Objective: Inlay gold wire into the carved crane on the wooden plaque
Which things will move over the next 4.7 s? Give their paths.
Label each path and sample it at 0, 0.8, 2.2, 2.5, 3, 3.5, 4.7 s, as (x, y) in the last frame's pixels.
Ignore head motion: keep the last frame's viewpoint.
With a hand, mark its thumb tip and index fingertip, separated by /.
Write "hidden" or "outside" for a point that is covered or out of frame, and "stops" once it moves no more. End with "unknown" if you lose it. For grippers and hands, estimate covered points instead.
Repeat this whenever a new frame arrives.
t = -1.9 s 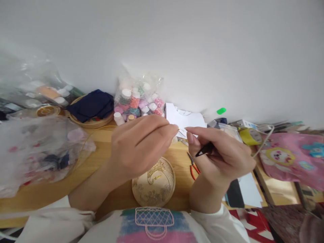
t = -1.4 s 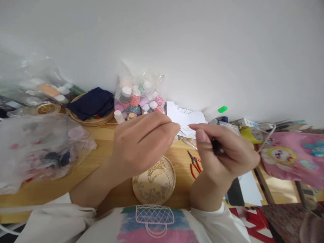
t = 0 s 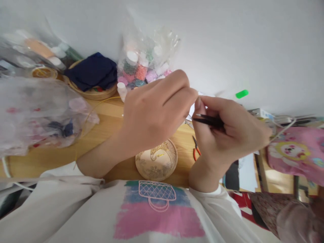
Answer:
black tweezers: (210, 121) (216, 127) (211, 134) (212, 134) (208, 133) (240, 126) (234, 107)
thin gold wire: (197, 97) (203, 97) (202, 102) (203, 102) (203, 100) (204, 105) (209, 110)
left hand: (188, 96)/(184, 108) (189, 98)/(199, 106) (188, 100)/(195, 107) (189, 102)/(194, 107) (198, 103)/(195, 110) (191, 100)/(202, 100) (200, 112)/(212, 112)
right hand: (203, 104)/(194, 104) (201, 106)/(200, 103) (202, 111)/(198, 113) (203, 110)/(199, 113) (199, 110)/(196, 109) (208, 111)/(201, 113) (208, 116)/(201, 126)

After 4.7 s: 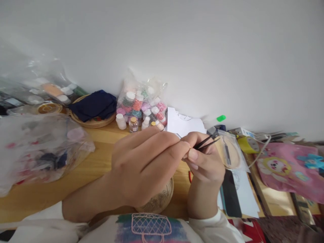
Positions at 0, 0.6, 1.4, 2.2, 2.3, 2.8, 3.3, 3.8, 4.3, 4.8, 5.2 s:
black tweezers: (204, 143) (205, 144) (220, 147) (228, 159) (228, 159) (229, 160) (231, 160) (230, 161) (231, 158) (230, 158) (228, 157)
thin gold wire: (187, 145) (196, 156) (202, 155) (207, 162) (207, 162) (206, 163) (205, 162) (206, 162) (204, 156) (205, 159) (205, 162)
left hand: (181, 148)/(189, 147) (180, 160)/(189, 159) (190, 161)/(197, 151) (203, 164)/(208, 157) (207, 163)/(208, 156) (200, 163)/(205, 157) (193, 169)/(203, 156) (199, 162)/(205, 157) (189, 166)/(198, 158) (187, 164)/(195, 161) (186, 166)/(196, 162)
right hand: (186, 151)/(185, 156) (191, 161)/(191, 160) (202, 157)/(200, 152) (203, 166)/(198, 160) (205, 167)/(208, 159) (204, 166)/(204, 158) (208, 165)/(211, 159) (205, 164)/(209, 158) (207, 157)/(208, 152) (208, 157)/(209, 154) (206, 160)/(208, 156)

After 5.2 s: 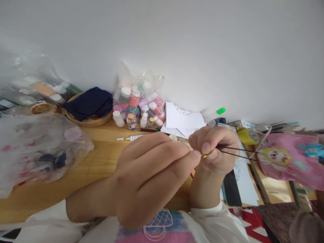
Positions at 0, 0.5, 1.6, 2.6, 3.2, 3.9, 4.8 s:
black tweezers: (228, 150) (227, 149) (221, 143) (165, 144) (164, 152) (168, 154) (168, 154)
thin gold wire: (204, 156) (204, 156) (193, 140) (157, 155) (156, 161) stops
left hand: (183, 161)/(194, 157) (186, 164)/(196, 160) (180, 151)/(192, 144) (121, 183)/(123, 165) (154, 170)/(151, 168) (148, 174)/(153, 171) (149, 172)/(152, 169)
right hand: (205, 154)/(207, 150) (205, 155)/(206, 150) (196, 135)/(196, 140) (157, 151)/(161, 153) (157, 160)/(160, 161) (159, 158)/(166, 162) (159, 157)/(166, 162)

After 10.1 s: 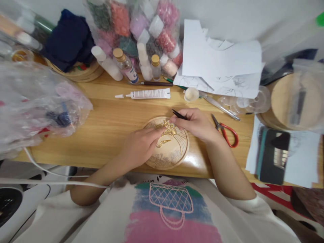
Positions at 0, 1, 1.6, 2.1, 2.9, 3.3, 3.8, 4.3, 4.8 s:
black tweezers: (181, 115) (181, 115) (181, 116) (181, 116) (184, 120) (203, 115) hidden hidden hidden
thin gold wire: (167, 125) (167, 125) (168, 125) (169, 126) (172, 127) (175, 112) hidden hidden hidden
left hand: (156, 136)/(165, 128) (157, 136)/(166, 128) (157, 137)/(167, 130) (157, 139)/(168, 133) (160, 141)/(170, 134) (170, 120)/(167, 128) unknown
right hand: (168, 120)/(180, 127) (168, 120)/(179, 127) (168, 119)/(178, 127) (169, 118)/(179, 126) (171, 125)/(173, 128) (176, 116)/(173, 120) unknown

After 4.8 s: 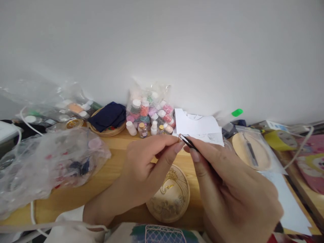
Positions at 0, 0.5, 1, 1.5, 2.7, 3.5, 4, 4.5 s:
black tweezers: (197, 151) (196, 149) (196, 149) (196, 149) (197, 149) (200, 150) (208, 155) (213, 154)
thin gold wire: (180, 137) (181, 138) (182, 138) (181, 137) (182, 137) (183, 137) (187, 141) (187, 137)
left hand: (177, 142)/(182, 152) (178, 142)/(183, 152) (178, 142)/(184, 152) (178, 142)/(183, 151) (178, 143)/(183, 150) (176, 143)/(185, 146) (177, 150)/(187, 154) (180, 140)/(187, 149)
right hand: (195, 155)/(186, 140) (198, 157)/(187, 140) (198, 155)/(189, 138) (198, 155)/(191, 142) (198, 155)/(191, 143) (203, 154)/(195, 143) (199, 159)/(201, 143) (202, 153)/(197, 140)

